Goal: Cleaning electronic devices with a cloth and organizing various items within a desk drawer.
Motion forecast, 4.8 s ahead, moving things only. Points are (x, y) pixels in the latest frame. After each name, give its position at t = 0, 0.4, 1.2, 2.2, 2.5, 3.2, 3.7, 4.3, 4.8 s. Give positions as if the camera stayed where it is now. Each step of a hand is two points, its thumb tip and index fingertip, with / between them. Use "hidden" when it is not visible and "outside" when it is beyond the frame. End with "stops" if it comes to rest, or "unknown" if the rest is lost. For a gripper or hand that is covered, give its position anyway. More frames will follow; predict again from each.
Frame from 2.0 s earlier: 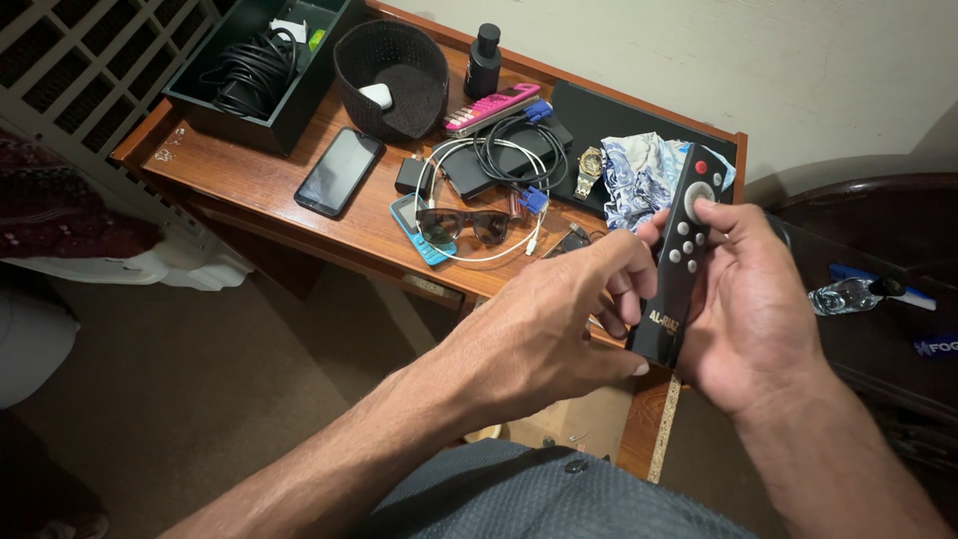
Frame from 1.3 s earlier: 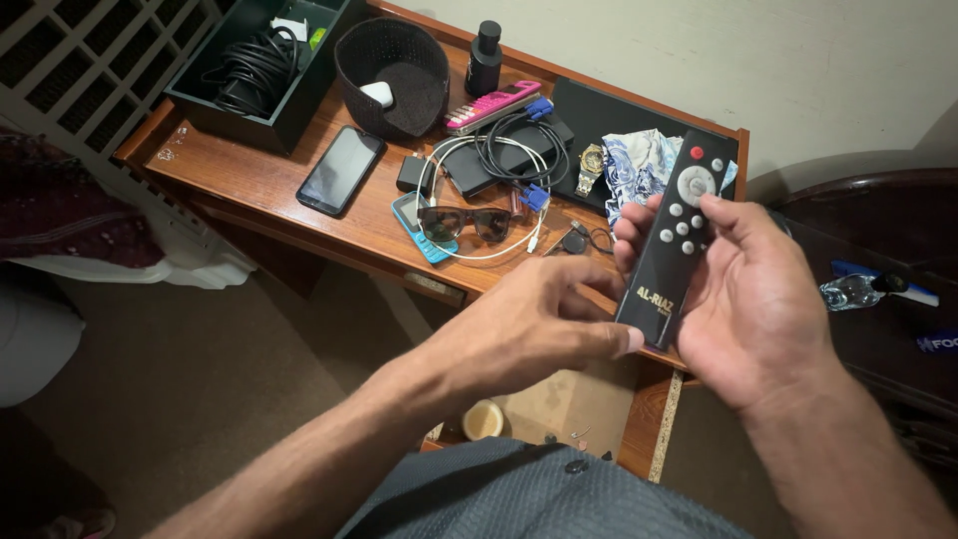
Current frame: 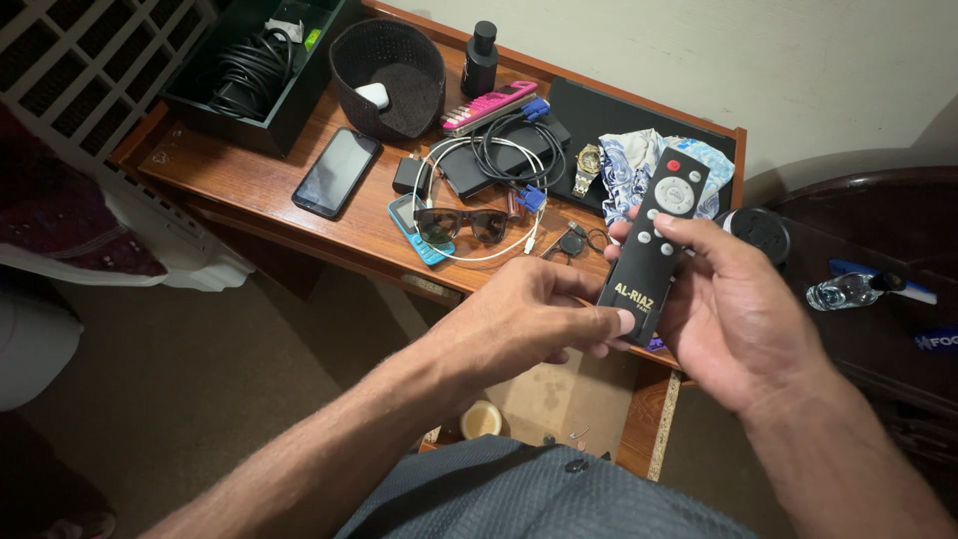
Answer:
black remote control: (654, 247) hidden (610, 418) (544, 334) (555, 314) (555, 307) (534, 311) stops
left hand: (625, 320)/(622, 322) (616, 326)/(611, 325) (487, 407)/(477, 410) (395, 406)/(391, 420) (381, 428)/(379, 438) (388, 429)/(391, 441) (419, 420)/(417, 434) (466, 403)/(457, 410) (490, 377)/(481, 348)
right hand: (671, 218)/(637, 219) (672, 228)/(633, 228) (602, 438)/(600, 427) (553, 327)/(560, 321) (570, 307)/(568, 310) (580, 307)/(572, 302) (571, 323)/(562, 320) (572, 390)/(567, 385) (585, 387)/(585, 380)

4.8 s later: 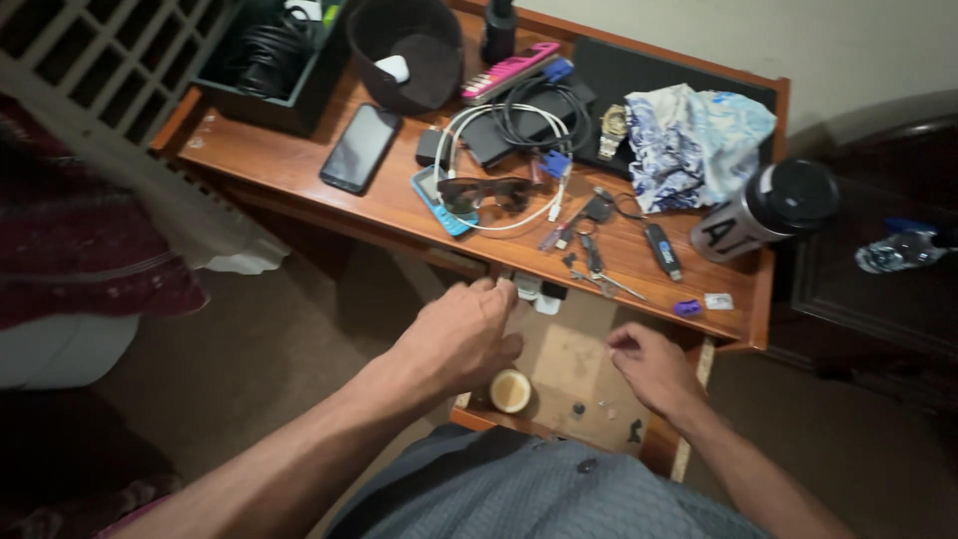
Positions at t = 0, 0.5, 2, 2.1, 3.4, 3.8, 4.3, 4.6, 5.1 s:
thin metal tool: (624, 287) (624, 287) hidden hidden (642, 222) (636, 228) stops
small purple plastic piece: (687, 308) (687, 308) (687, 308) (687, 308) (687, 308) (687, 308) (687, 308) (687, 308) (680, 271)
left hand: (512, 342)/(502, 313) (510, 318)/(516, 252) (495, 307)/(506, 234) (495, 306)/(506, 234) (499, 302)/(506, 237) (506, 306)/(504, 239) (509, 307)/(504, 237) (510, 302)/(502, 241) (509, 297)/(489, 275)
right hand: (611, 354)/(610, 347) (612, 304)/(638, 260) (588, 323)/(626, 251) (590, 322)/(627, 251) (645, 233)/(645, 234) (646, 215)/(646, 213) (683, 331)/(685, 329) (687, 321)/(702, 321) (668, 279)/(690, 277)

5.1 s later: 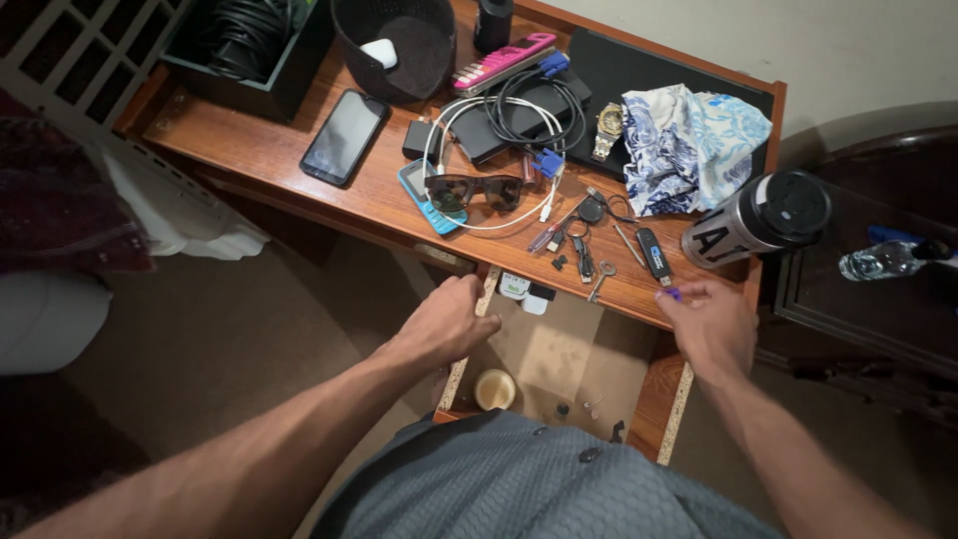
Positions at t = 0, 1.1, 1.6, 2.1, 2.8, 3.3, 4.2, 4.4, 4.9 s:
silver key: (600, 280) (597, 283) (620, 294) (697, 292) (692, 275) stops
small purple plastic piece: (672, 293) (633, 259) stops
left hand: (496, 322)/(476, 294) (493, 330)/(471, 309) (498, 334)/(478, 320) (510, 330)/(499, 328) (513, 331)/(500, 326) (518, 349)/(500, 347) (435, 263)/(444, 255) (423, 206)/(430, 200) (467, 70)/(475, 59)
right hand: (659, 300)/(682, 298) (584, 293)/(593, 316) (625, 317)/(632, 324) (692, 304)/(707, 320) (636, 337)/(632, 346) (582, 381)/(583, 389) (524, 315)/(526, 328) (495, 290)/(496, 300) (501, 292)/(497, 304)

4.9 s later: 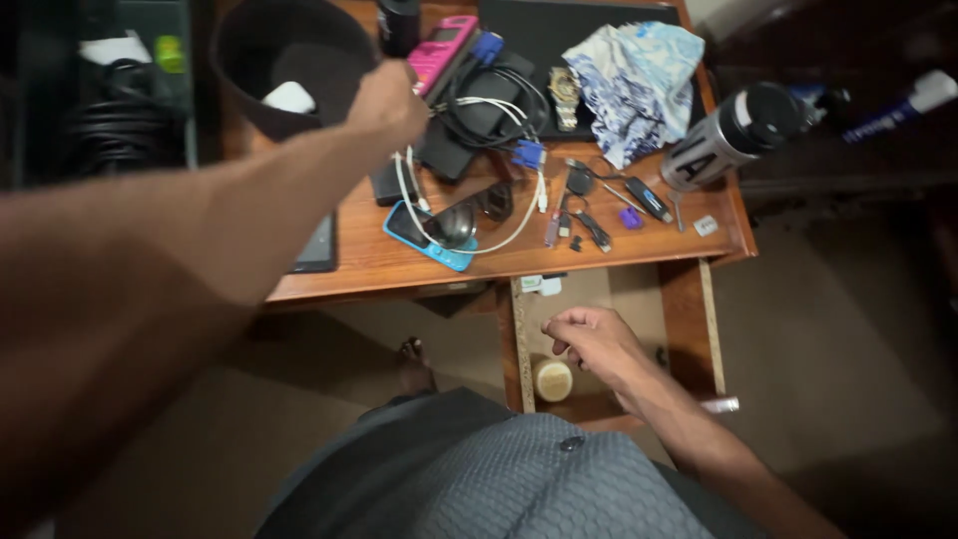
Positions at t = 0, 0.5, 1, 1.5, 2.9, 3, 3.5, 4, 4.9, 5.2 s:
pink calculator: (439, 54) (437, 53) (429, 65) (433, 42) (571, 171) (567, 174) (523, 205) (470, 163) (461, 157) (508, 173)
blue and white patterned cloth: (635, 87) (635, 87) (635, 87) (635, 87) (635, 87) (635, 87) (635, 87) (618, 89) (556, 125) (503, 157)
left hand: (411, 107)/(411, 90) (440, 88)/(412, 81) (436, 104)/(398, 95) (439, 69)/(420, 87) (543, 205)/(553, 202) (543, 207)/(544, 202) (541, 187)/(521, 206) (401, 126)/(527, 103) (395, 95)/(497, 107) (457, 102)/(545, 109)
right hand: (548, 325)/(545, 335) (570, 324)/(566, 336) (567, 300)/(564, 310) (575, 267)/(567, 275) (618, 145)/(584, 129) (609, 147)/(581, 133) (576, 100)/(562, 126) (590, 113)/(614, 34) unknown

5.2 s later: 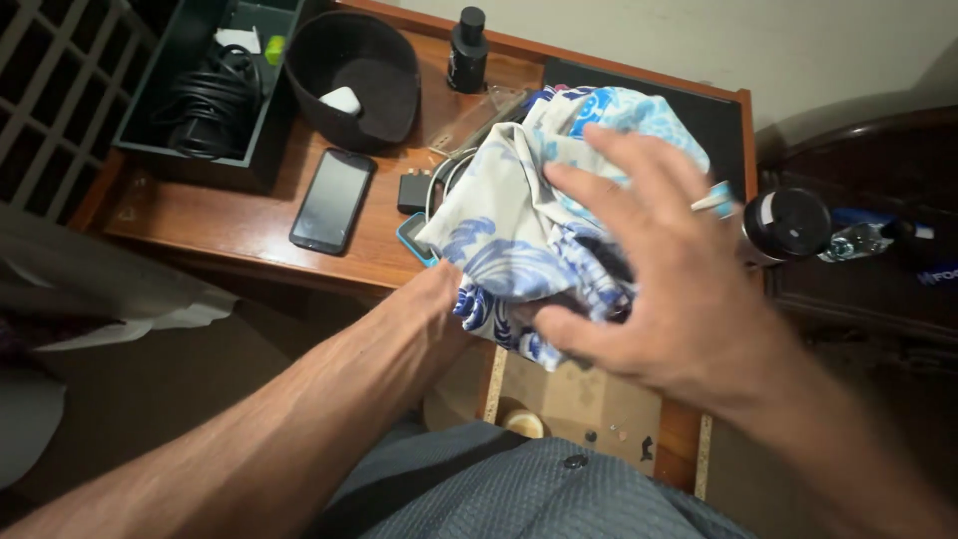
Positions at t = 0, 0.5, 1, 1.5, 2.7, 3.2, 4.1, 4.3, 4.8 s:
pink calculator: (552, 225) (614, 264) (591, 36) (604, 266) (596, 281) (631, 307) (511, 299) (526, 319) (435, 291)
blue and white patterned cloth: (554, 210) (618, 137) (571, 194) (624, 170) (719, 182) (621, 192) (702, 162) (711, 155) (711, 155)
left hand: (523, 153)/(602, 176) (602, 148)/(669, 178) (555, 42)/(609, 89) (615, 130)/(666, 157) (551, 229)/(562, 235) (566, 216)/(602, 201) (479, 253)/(495, 259) (522, 284)/(523, 275) (425, 252)/(443, 252)
right hand: (546, 323)/(570, 185) (612, 140)/(661, 66) (563, 234)/(614, 124) (629, 160)/(643, 105) (805, 141)/(725, 126) (637, 217)/(648, 146) (710, 136)/(736, 112) (636, 196)/(638, 195) (507, 164)/(508, 149)

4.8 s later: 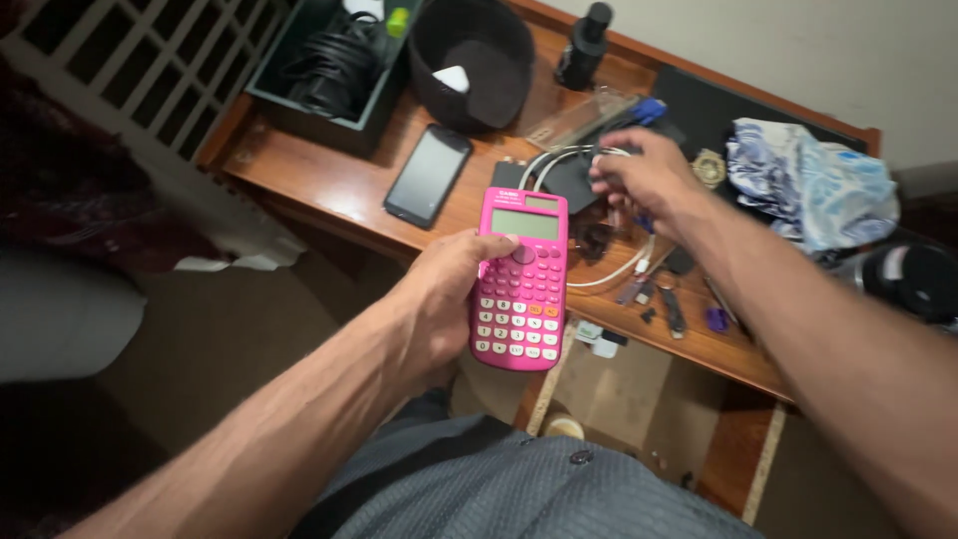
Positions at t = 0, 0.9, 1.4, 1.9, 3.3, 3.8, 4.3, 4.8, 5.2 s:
pink calculator: (521, 279) (483, 231) (535, 181) (536, 183) (550, 192) stops
clear plastic phone case: (579, 118) (615, 116) (714, 317) (701, 418) (653, 390) (666, 377) (707, 391) (663, 352) (653, 346)
left hand: (513, 239)/(529, 241) (472, 207)/(488, 210) (528, 161)/(531, 160) (538, 163)/(535, 169) (548, 384)/(532, 390) (496, 372)/(488, 385) (498, 353)/(493, 369) (477, 365)/(473, 380) (477, 365)/(475, 383)
right hand: (596, 164)/(600, 150) (646, 130)/(652, 127) (756, 386)/(751, 371) (740, 478)/(735, 469) (674, 398)/(672, 400) (693, 391)/(691, 394) (726, 407)/(727, 409) (696, 358)/(684, 355) (666, 372)/(655, 367)

